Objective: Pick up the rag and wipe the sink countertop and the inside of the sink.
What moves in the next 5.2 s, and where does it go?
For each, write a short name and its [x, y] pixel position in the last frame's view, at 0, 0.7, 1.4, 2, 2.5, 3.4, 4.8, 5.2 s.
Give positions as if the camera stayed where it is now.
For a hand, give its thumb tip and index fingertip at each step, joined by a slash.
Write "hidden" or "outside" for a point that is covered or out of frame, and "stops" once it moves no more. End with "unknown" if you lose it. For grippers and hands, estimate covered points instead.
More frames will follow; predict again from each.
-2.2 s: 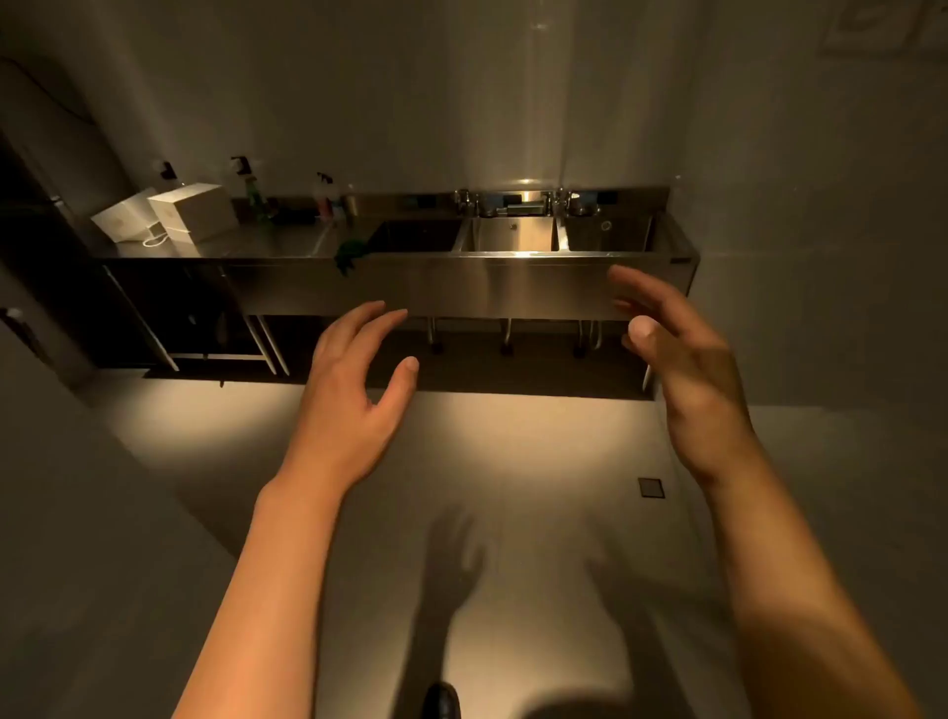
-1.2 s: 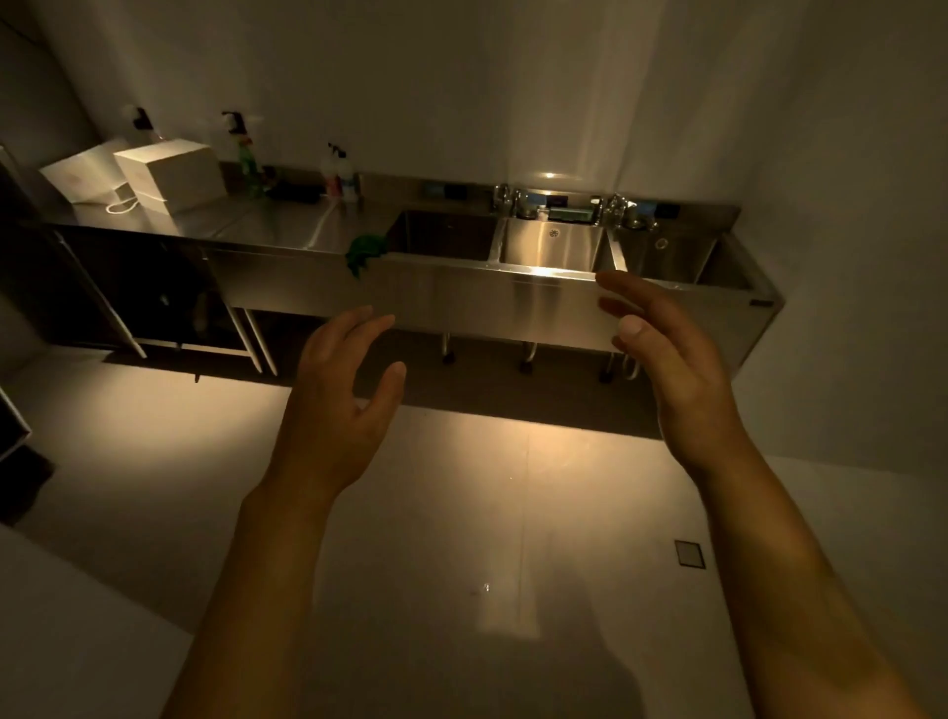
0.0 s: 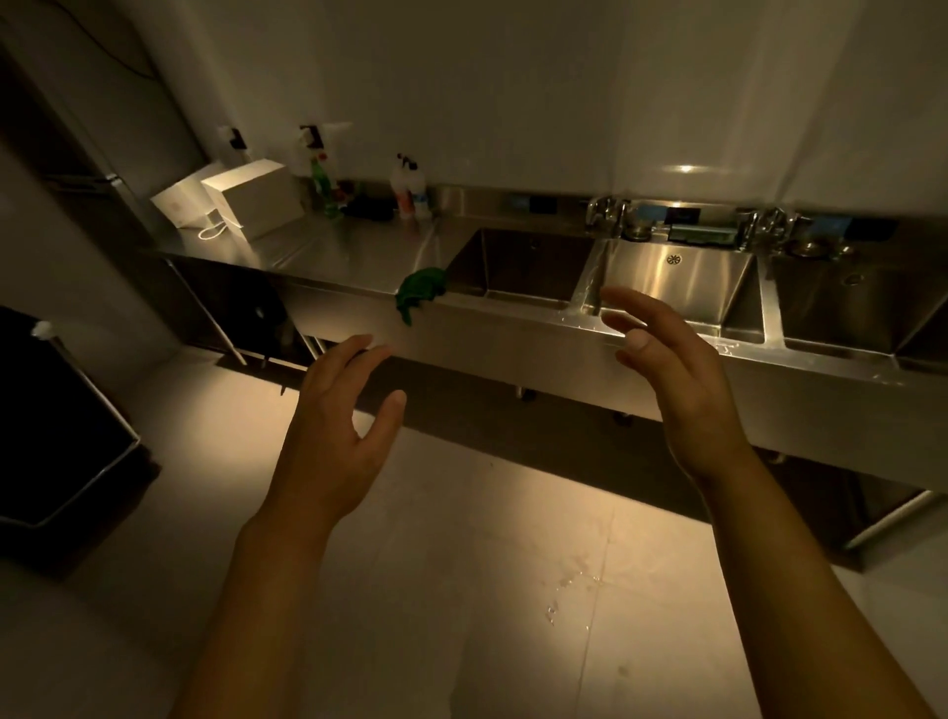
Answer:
green rag: [419, 291] [419, 291] [419, 291] [419, 291] [419, 291] [419, 291] [464, 297] [510, 305]
left hand: [400, 393]/[391, 344] [373, 262]/[369, 238] [360, 231]/[360, 214] [392, 203]/[389, 191] [394, 206]/[392, 197] [379, 248]/[378, 235] [438, 302]/[445, 293] [469, 305]/[476, 295]
right hand: [627, 333]/[609, 287] [483, 207]/[481, 193] [440, 179]/[438, 168] [463, 152]/[460, 147] [456, 160]/[454, 154] [402, 234]/[415, 224] [444, 307]/[457, 288] [490, 314]/[504, 296]

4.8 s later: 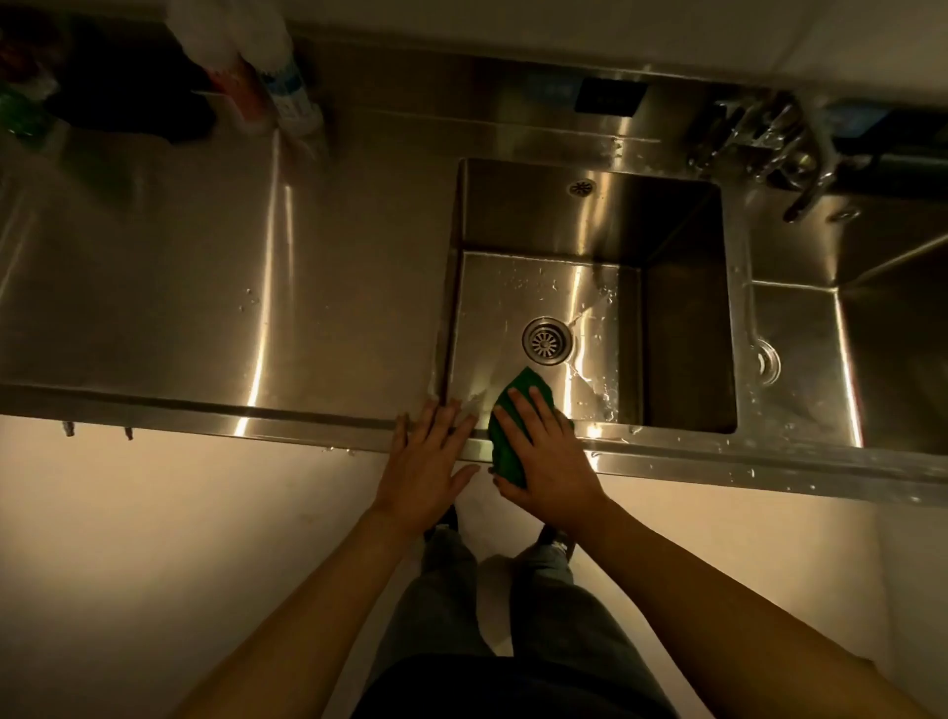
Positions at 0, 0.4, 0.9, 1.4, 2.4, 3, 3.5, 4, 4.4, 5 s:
green rag: [518, 422] [628, 435] [716, 446] [642, 435] [746, 442] [733, 389] [732, 296] [725, 257] [723, 227] [733, 309]
left hand: [475, 463]/[470, 414] [550, 465]/[548, 419] [639, 470]/[628, 420] [592, 469]/[576, 416] [680, 450]/[681, 411] [689, 421]/[665, 387] [752, 420]/[761, 370] [739, 417]/[751, 373] [737, 418]/[746, 374] [714, 449]/[724, 415]
right hand: [494, 476]/[501, 407] [605, 487]/[613, 418] [701, 497]/[705, 428] [618, 491]/[620, 427] [718, 453]/[763, 411] [721, 397]/[749, 346] [719, 304]/[732, 260] [723, 254]/[721, 218] [721, 233]/[724, 192] [721, 320]/[732, 271]

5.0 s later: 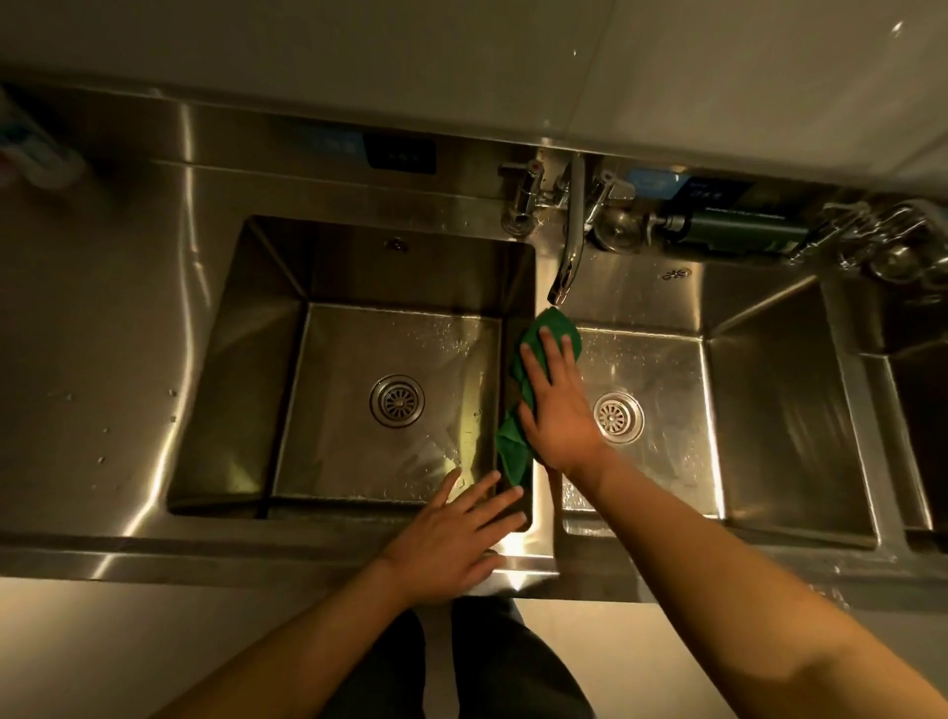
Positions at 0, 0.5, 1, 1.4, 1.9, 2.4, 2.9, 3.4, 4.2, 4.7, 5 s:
green rag: [536, 385] [476, 390] [389, 272] [419, 217] [344, 209] [308, 209] [441, 227] [446, 231] [292, 303] [232, 329] [241, 327]
left hand: [499, 553]/[519, 509] [402, 470]/[416, 422] [302, 323]/[303, 272] [282, 297]/[260, 249] [276, 304]/[238, 240] [261, 299]/[223, 238] [263, 299]/[227, 239] [266, 298]/[228, 237] [213, 317]/[220, 275] [179, 310]/[193, 274] [185, 312]/[195, 273]
right hand: [518, 400]/[529, 346] [469, 395]/[477, 335] [393, 274]/[398, 216] [423, 222]/[439, 178] [310, 234]/[321, 191] [297, 250]/[283, 202] [425, 257]/[425, 211] [420, 259]/[426, 212] [302, 285]/[312, 239] [230, 323]/[257, 286] [244, 316]/[269, 284]

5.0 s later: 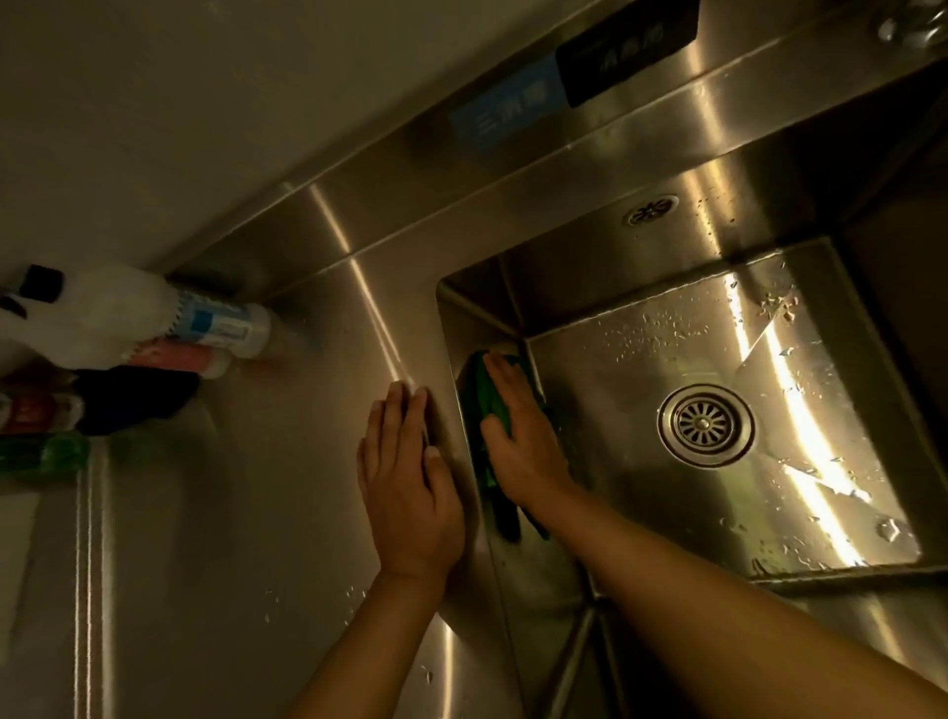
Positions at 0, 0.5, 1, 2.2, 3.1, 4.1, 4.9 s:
green rag: [489, 430] [507, 420] [506, 398] [535, 468] [568, 577] [610, 590] [733, 647]
left hand: [427, 449]/[414, 392] [451, 446]/[434, 390] [443, 443]/[431, 390] [443, 447]/[432, 392] [446, 447]/[431, 393] [525, 633]/[513, 563] outside/[645, 691]
right hand: [487, 417]/[492, 356] [502, 399]/[511, 355] [472, 391]/[469, 351] [506, 440]/[507, 412] [531, 530]/[531, 507] [592, 545]/[578, 507] [727, 707]/[690, 650]

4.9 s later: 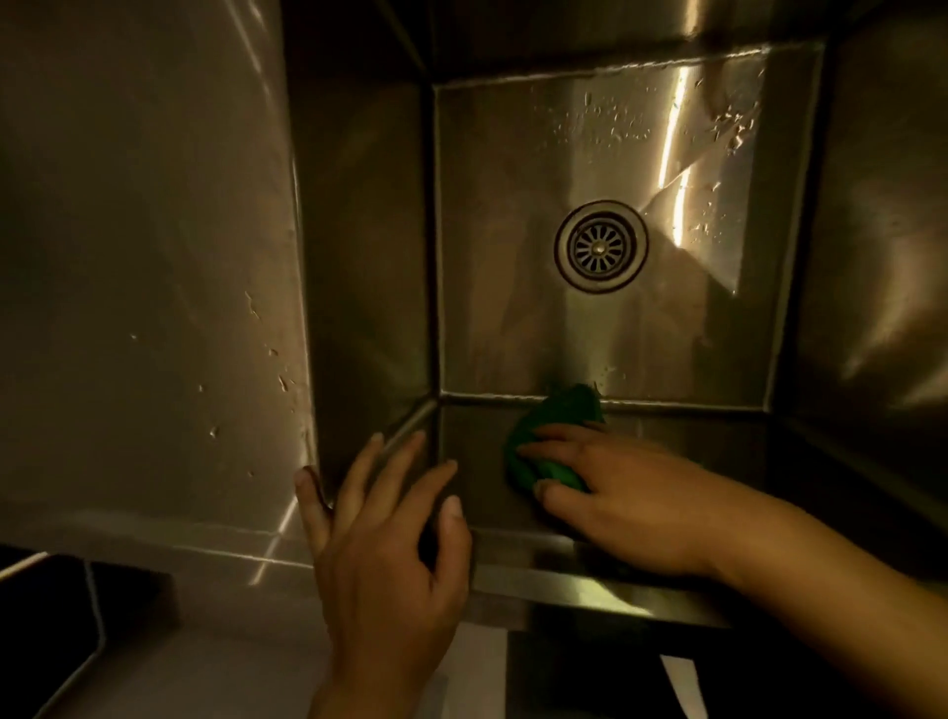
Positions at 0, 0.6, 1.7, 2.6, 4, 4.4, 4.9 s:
green rag: [551, 439] [486, 394] [661, 408] [758, 422] [839, 360] [867, 213] [843, 218]
left hand: [446, 495]/[458, 466] [440, 480]/[415, 414] [537, 463]/[539, 460] [567, 470]/[564, 471] [902, 557]/[758, 514] outside/[853, 409] outside/[937, 406]
right hand: [528, 483]/[512, 438] [443, 427]/[439, 405] [601, 427]/[595, 412] [689, 445]/[688, 419] [857, 458]/[812, 406] [884, 298]/[831, 262] [862, 319]/[831, 275]

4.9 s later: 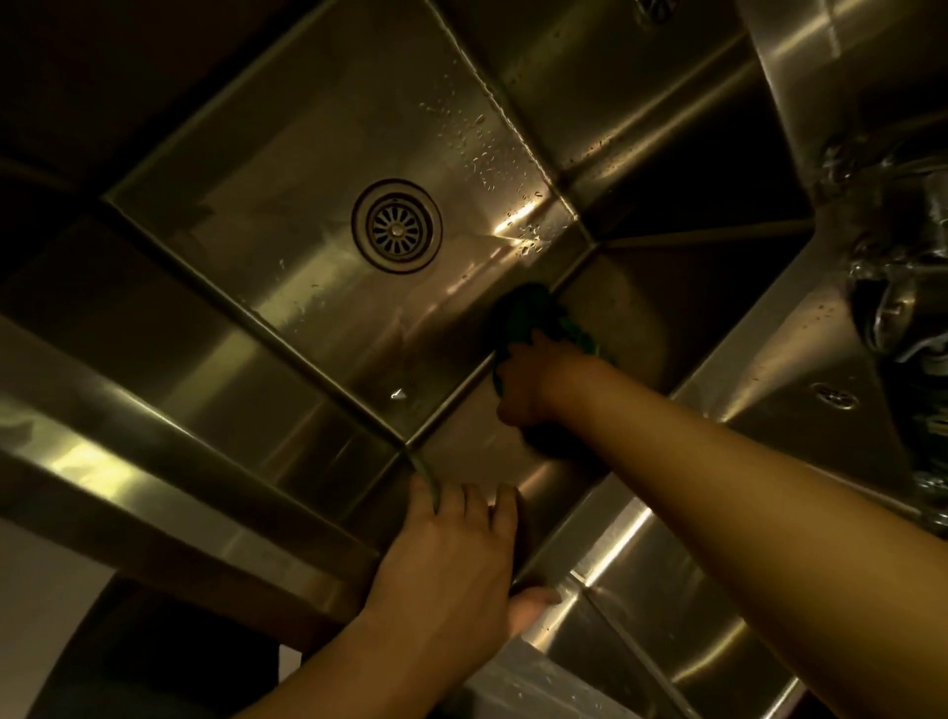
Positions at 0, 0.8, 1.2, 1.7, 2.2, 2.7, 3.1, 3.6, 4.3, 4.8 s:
green rag: [541, 338] [618, 271] [580, 338] [509, 133] outside outside [571, 109] outside [585, 193] [620, 74]
left hand: [554, 594]/[504, 476] [554, 590]/[496, 476] [543, 536]/[520, 460] [380, 175]/[390, 117] outside outside outside outside [243, 4]/outside outside
right hand: [506, 404]/[510, 371] [571, 328]/[576, 297] [547, 383]/[536, 366] [481, 222]/[448, 136] outside [494, 50]/outside [588, 172]/[551, 149] [643, 74]/[572, 50] [611, 237]/[588, 224] [617, 166]/[574, 114]

